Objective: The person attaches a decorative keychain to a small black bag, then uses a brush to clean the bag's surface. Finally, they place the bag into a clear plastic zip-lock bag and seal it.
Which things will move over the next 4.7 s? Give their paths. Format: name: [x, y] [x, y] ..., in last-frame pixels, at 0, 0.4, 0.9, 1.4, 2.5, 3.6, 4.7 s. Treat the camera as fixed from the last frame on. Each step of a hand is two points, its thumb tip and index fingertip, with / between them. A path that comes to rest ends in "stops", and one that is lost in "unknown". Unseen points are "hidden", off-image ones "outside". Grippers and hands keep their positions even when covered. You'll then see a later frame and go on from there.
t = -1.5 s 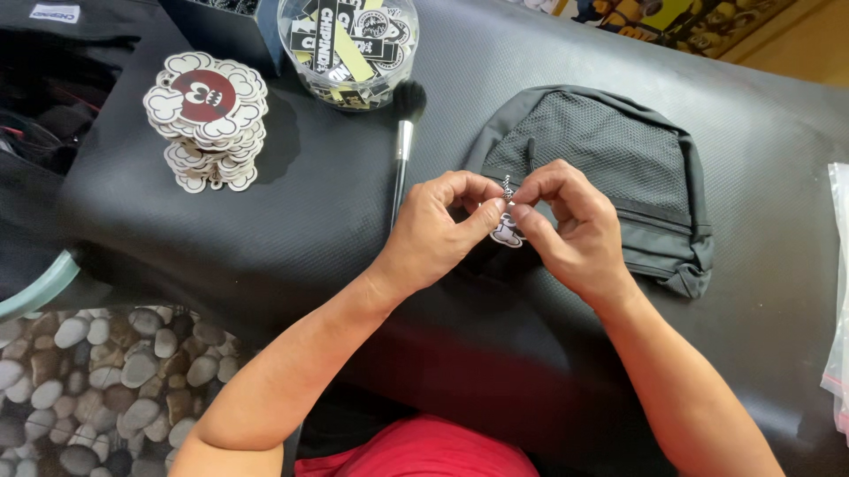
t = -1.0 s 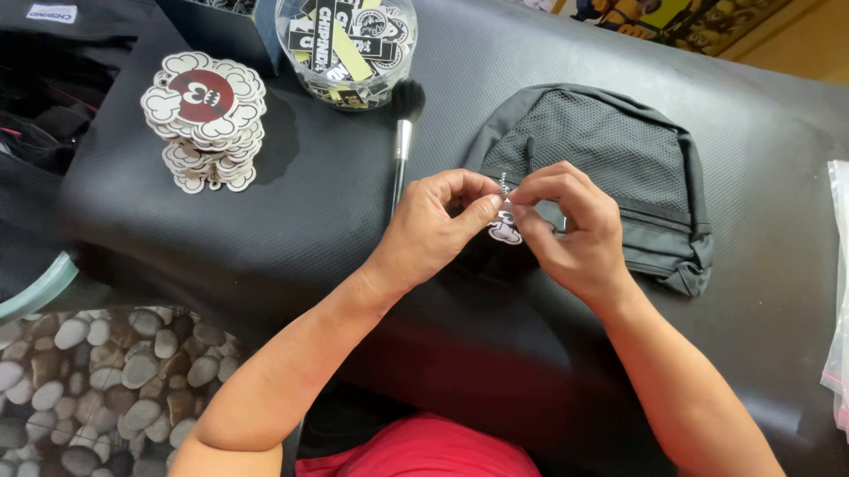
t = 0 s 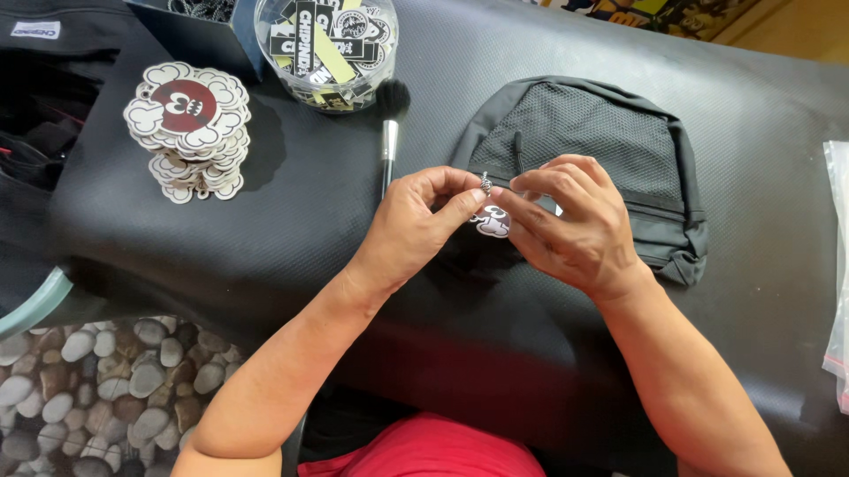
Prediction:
left hand: [484, 190]/[488, 189] [488, 195]/[489, 190] [492, 199]/[491, 191] [492, 196]/[491, 194] [498, 204]/[496, 199] [486, 196]/[484, 199] [486, 192]/[488, 196]
right hand: [514, 204]/[498, 198] [516, 195]/[500, 194] [502, 194]/[505, 191] [500, 197]/[507, 189] [505, 199]/[511, 198] [506, 198]/[506, 194] [508, 197]/[513, 188]

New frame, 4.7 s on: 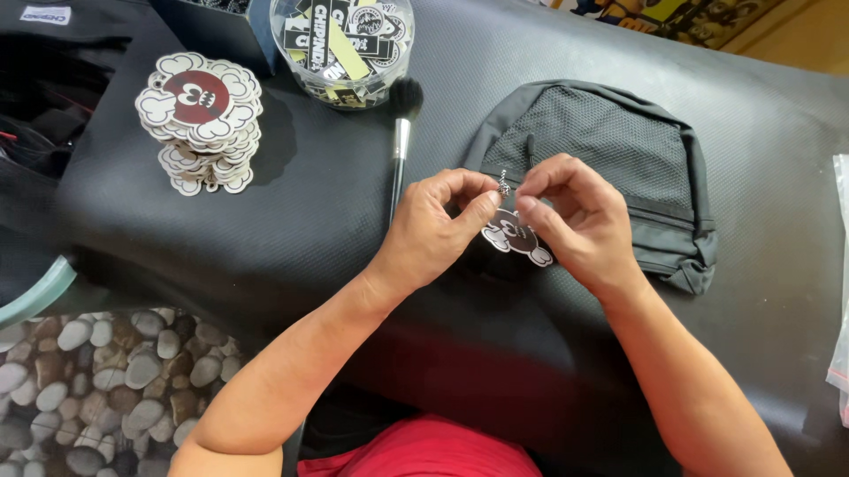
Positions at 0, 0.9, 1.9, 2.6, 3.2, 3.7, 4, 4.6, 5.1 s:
left hand: [498, 196]/[501, 199] [495, 192]/[504, 194] [496, 192]/[503, 195] [499, 199]/[499, 198] [500, 196]/[501, 194] [501, 196]/[502, 194] [506, 199]/[506, 197] [511, 204]/[512, 199] [513, 208]/[514, 201]
right hand: [520, 201]/[525, 193] [529, 197]/[523, 194] [526, 203]/[513, 196] [531, 199]/[517, 200] [527, 202]/[520, 191] [514, 206]/[517, 194] [511, 208]/[516, 201] [514, 201]/[512, 204] [521, 197]/[522, 199]

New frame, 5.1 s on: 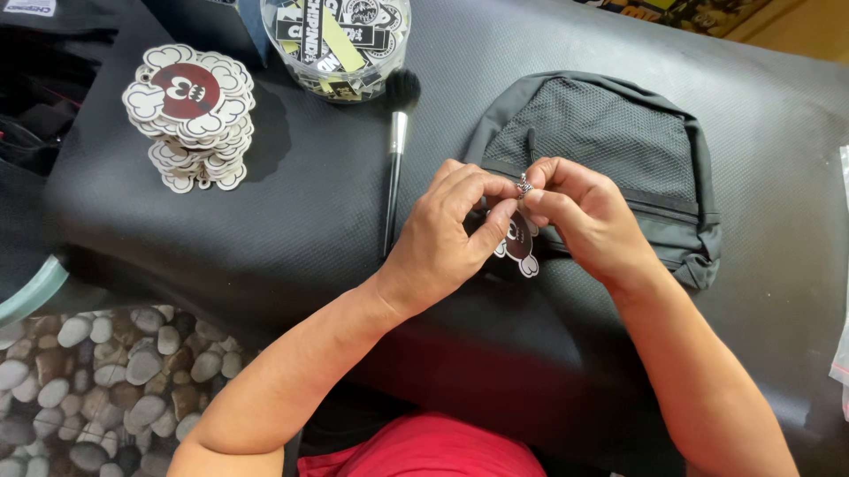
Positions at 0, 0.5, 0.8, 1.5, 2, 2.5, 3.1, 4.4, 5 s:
left hand: [513, 203]/[515, 196] [510, 202]/[511, 199] [511, 203]/[512, 200] [509, 197]/[508, 199] [508, 196]/[509, 198] [509, 197]/[506, 199] [499, 192]/[504, 192] stops
right hand: [522, 191]/[523, 193] [534, 178]/[515, 168] [522, 187]/[523, 196] [536, 174]/[522, 166] [534, 173]/[522, 180] [532, 172]/[527, 180] [514, 195]/[523, 180] [506, 191]/[517, 184] [511, 193]/[513, 185]

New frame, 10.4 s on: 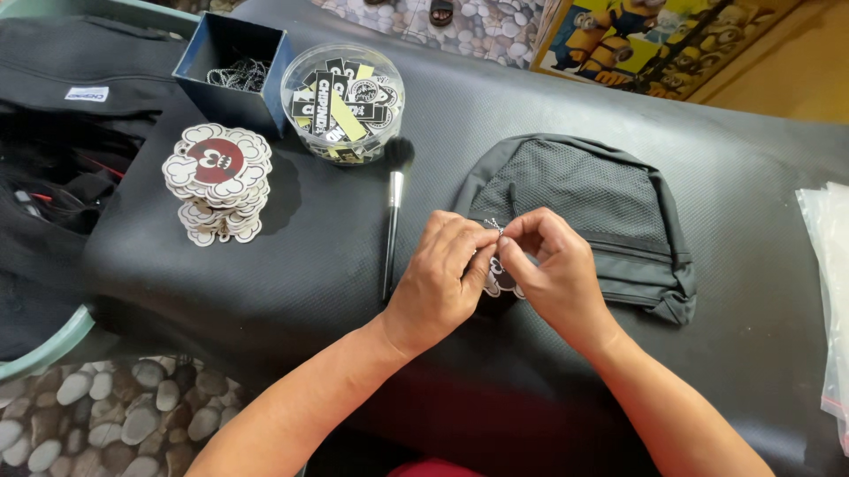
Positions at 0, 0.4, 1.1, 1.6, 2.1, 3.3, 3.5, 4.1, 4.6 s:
right hand: [505, 243]/[506, 239] [502, 247]/[502, 240] [497, 251]/[499, 248] [495, 256]/[495, 255] [501, 240]/[498, 243] [509, 243]/[509, 241] [505, 243]/[503, 241] [508, 243]/[508, 242] [503, 248]/[503, 247]

